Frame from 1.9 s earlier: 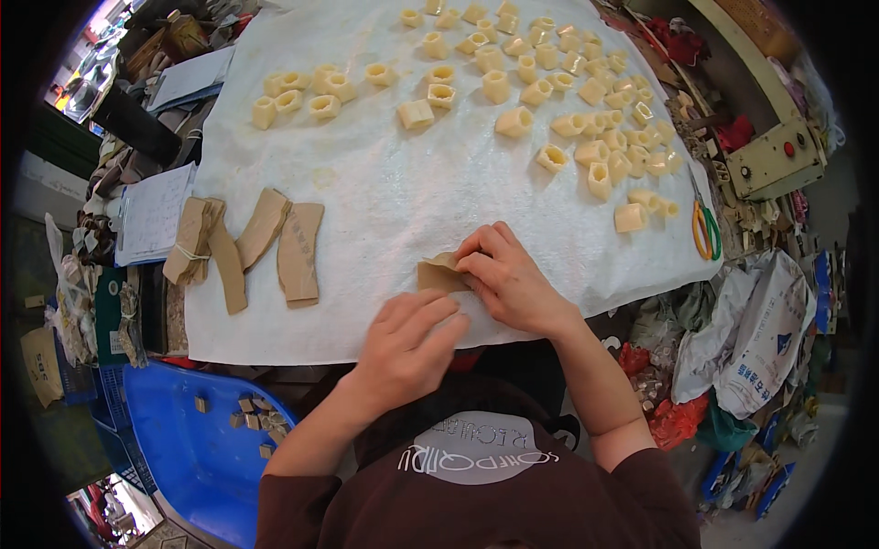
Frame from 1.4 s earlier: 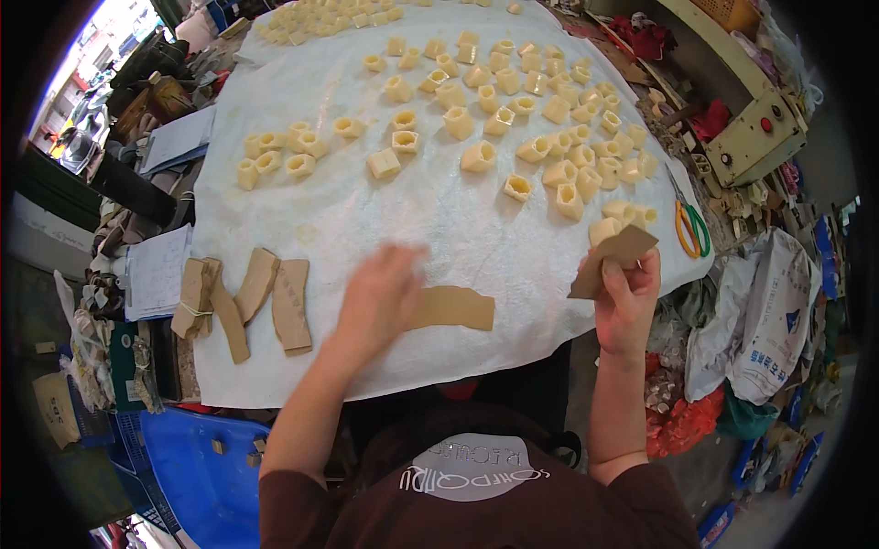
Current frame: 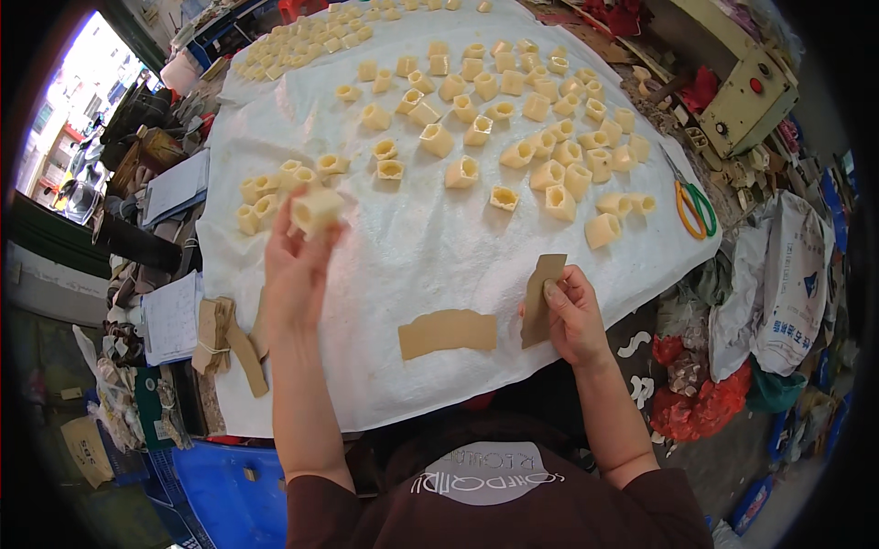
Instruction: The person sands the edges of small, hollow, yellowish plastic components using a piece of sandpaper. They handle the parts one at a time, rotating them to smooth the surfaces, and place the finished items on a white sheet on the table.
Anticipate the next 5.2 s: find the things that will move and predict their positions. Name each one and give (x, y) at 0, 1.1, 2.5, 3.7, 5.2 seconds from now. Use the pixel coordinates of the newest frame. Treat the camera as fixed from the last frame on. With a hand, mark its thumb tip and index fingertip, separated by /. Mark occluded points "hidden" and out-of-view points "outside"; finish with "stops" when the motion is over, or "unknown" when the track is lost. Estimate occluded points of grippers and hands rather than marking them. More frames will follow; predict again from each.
brown curved sheet strip: (543, 299) (491, 391) (494, 391) (487, 377) (512, 355)
hollow yellowish plastic block: (316, 210) (448, 387) (456, 392) (456, 382) (465, 391)
left hand: (324, 229)/(307, 192) (453, 406)/(452, 365) (467, 412)/(466, 371) (458, 405)/(461, 357) (472, 416)/(459, 395)
right hand: (547, 287)/(543, 279) (479, 399)/(483, 383) (486, 396)/(490, 380) (482, 400)/(469, 358) (488, 377)/(489, 371)

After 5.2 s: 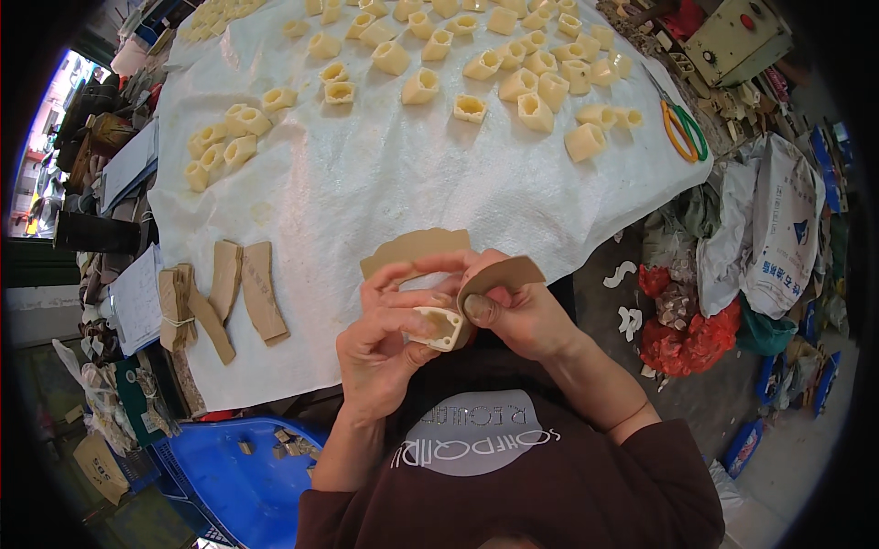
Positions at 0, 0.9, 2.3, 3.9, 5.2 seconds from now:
brown curved sheet strip: (492, 281) (476, 294) (470, 301) (445, 317) (449, 303)
hollow yellowish plastic block: (439, 328) (445, 328) (439, 300) (444, 313) (446, 303)
left hand: (451, 357)/(434, 333) (459, 355)/(439, 335) (468, 318)/(422, 275) (471, 332)/(429, 303) (476, 301)/(441, 295)
right hand: (466, 310)/(467, 302) (464, 309)/(469, 296) (467, 306)/(481, 290) (467, 315)/(472, 310) (469, 295)/(443, 269)

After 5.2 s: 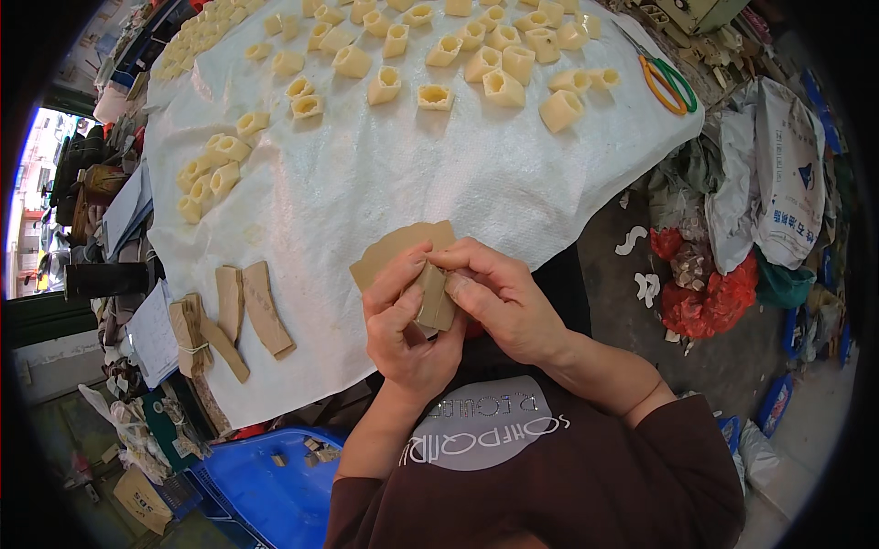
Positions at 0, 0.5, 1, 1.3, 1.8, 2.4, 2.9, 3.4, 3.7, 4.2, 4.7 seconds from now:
brown curved sheet strip: (434, 298) (428, 293) (401, 278) (415, 295) (408, 288) (436, 298) (435, 301) (434, 309) (432, 308) (432, 305) (409, 288)
hollow yellowish plastic block: (431, 298) (426, 293) (406, 277) (425, 293) (424, 291) (438, 295) (432, 297) (431, 302) (431, 305) (432, 301) (413, 285)
left hand: (465, 291)/(420, 291) (459, 289)/(416, 288) (433, 289)/(381, 260) (432, 325)/(402, 265) (399, 321)/(408, 249) (438, 340)/(433, 245) (430, 312)/(445, 265) (388, 292)/(430, 263) (415, 294)/(435, 258) (389, 279)/(429, 237) (347, 285)/(391, 221)
right hand: (453, 287)/(425, 265) (438, 319)/(420, 258) (455, 293)/(429, 241) (450, 303)/(421, 265) (462, 290)/(433, 256) (441, 319)/(423, 288) (455, 292)/(421, 283) (450, 320)/(423, 267) (444, 330)/(429, 272) (442, 315)/(426, 291) (436, 326)/(420, 261)

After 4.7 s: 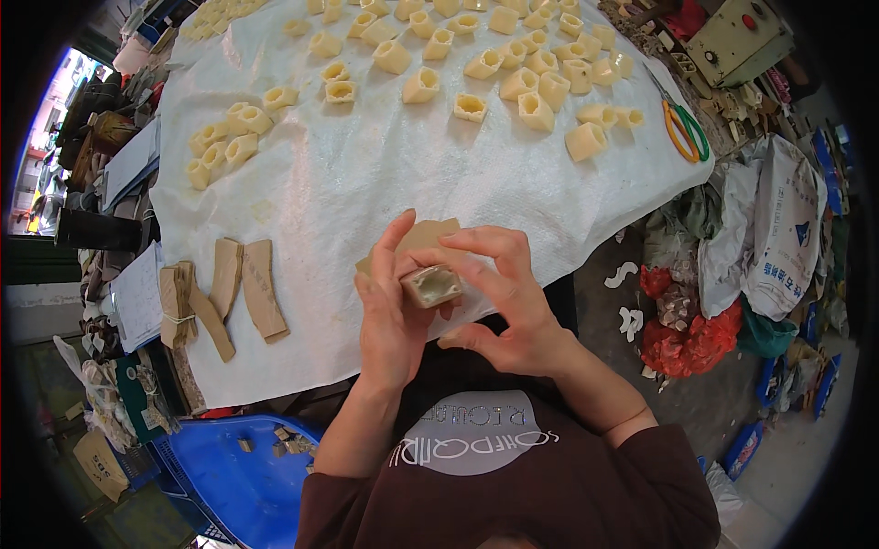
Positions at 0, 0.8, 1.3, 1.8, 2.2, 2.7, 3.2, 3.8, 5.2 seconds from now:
brown curved sheet strip: (426, 288) (450, 274) (440, 281) (432, 287) (465, 320) (465, 328) (464, 317) (464, 313) hidden
brown curved sheet strip: (413, 242) (413, 242) (413, 242) (413, 242) (413, 242) (413, 242) (413, 242) (413, 242) (520, 205)
hollow yellowish plastic block: (431, 285) (452, 280) (442, 287) (437, 290) (469, 330) (469, 336) (467, 320) (464, 316) hidden
left hand: (367, 276)/(412, 220) (452, 296)/(452, 246) (418, 288)/(442, 261) (437, 311)/(439, 262) (456, 345)/(476, 284) (453, 339)/(481, 292) (454, 334)/(480, 280) (440, 293)/(462, 260) (327, 247)/(323, 209)
right hand: (446, 329)/(445, 262) (464, 287)/(457, 259) (461, 289)/(443, 268) (485, 282)/(468, 256) (463, 285)/(456, 310) (464, 302)/(459, 316) (475, 295)/(448, 289) (478, 303)/(440, 282) (518, 187)/(507, 181)

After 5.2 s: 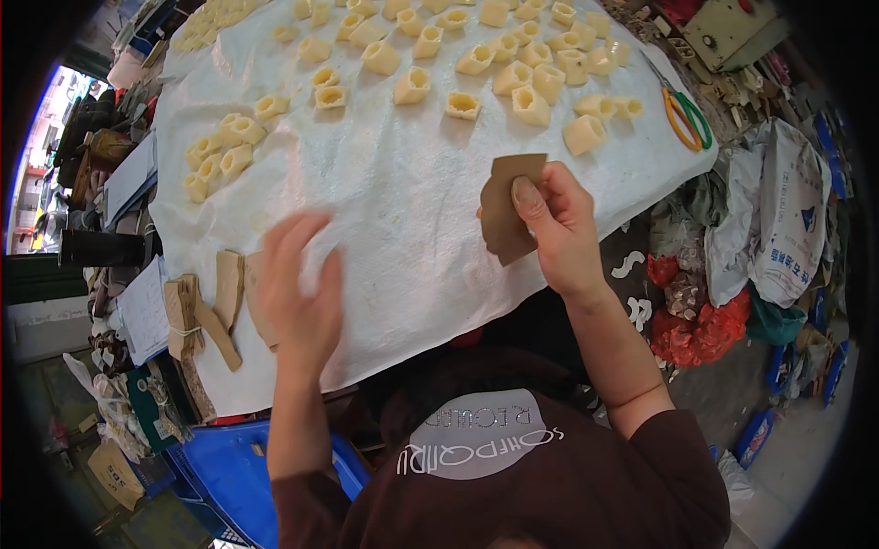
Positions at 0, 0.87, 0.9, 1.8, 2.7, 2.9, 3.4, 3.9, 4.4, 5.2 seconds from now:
brown curved sheet strip: (510, 209) (491, 233) (489, 239) (464, 339) (467, 328) (471, 333) (464, 324) (475, 301) (491, 301) (477, 314)
hollow yellowish plastic block: (463, 106) (384, 205) (387, 224) (424, 337) (430, 332) (432, 336) (423, 326) (419, 320) (432, 348) (440, 336)
left hand: (317, 263)/(309, 226) (373, 189)/(389, 168) (372, 209)/(389, 184) (404, 337)/(433, 305) (433, 343)/(430, 279) (436, 338)/(435, 281) (419, 322)/(417, 273) (441, 345)/(416, 305) (451, 375)/(424, 323) (464, 370)/(437, 313)
right hand: (507, 189)/(496, 183) (491, 224)/(484, 215) (486, 237)/(481, 225) (458, 339)/(461, 332) (458, 333)/(455, 316) (463, 338)/(457, 326) (454, 359)/(437, 299) (446, 363)/(432, 308) (471, 328)/(468, 311) (466, 321)/(472, 305)

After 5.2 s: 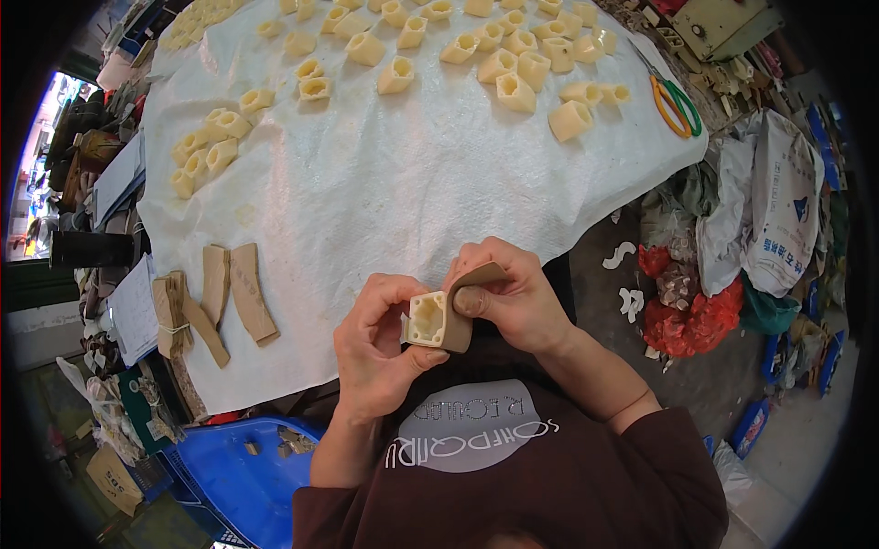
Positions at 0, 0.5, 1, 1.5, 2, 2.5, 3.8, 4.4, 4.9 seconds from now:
brown curved sheet strip: (467, 295) (453, 295) (462, 299) (441, 285) (424, 294) (428, 296) (435, 299) (434, 298) (436, 292)
hollow yellowish plastic block: (430, 320) (416, 299) (428, 319) (430, 295) (419, 304) (425, 305) (433, 298) (434, 296) (436, 290)
left hand: (454, 353)/(427, 295) (449, 318)/(408, 277) (456, 341)/(431, 293) (457, 315)/(412, 268) (445, 324)/(406, 271) (442, 318)/(418, 276) (451, 324)/(416, 280) (455, 321)/(416, 276) (453, 317)/(418, 268)
right hand: (456, 303)/(463, 288) (455, 294)/(464, 284) (451, 301)/(458, 295) (459, 301)/(464, 289) (432, 321)/(451, 307) (441, 328)/(452, 309) (451, 305)/(467, 304) (460, 310)/(470, 303) (448, 305)/(465, 298)

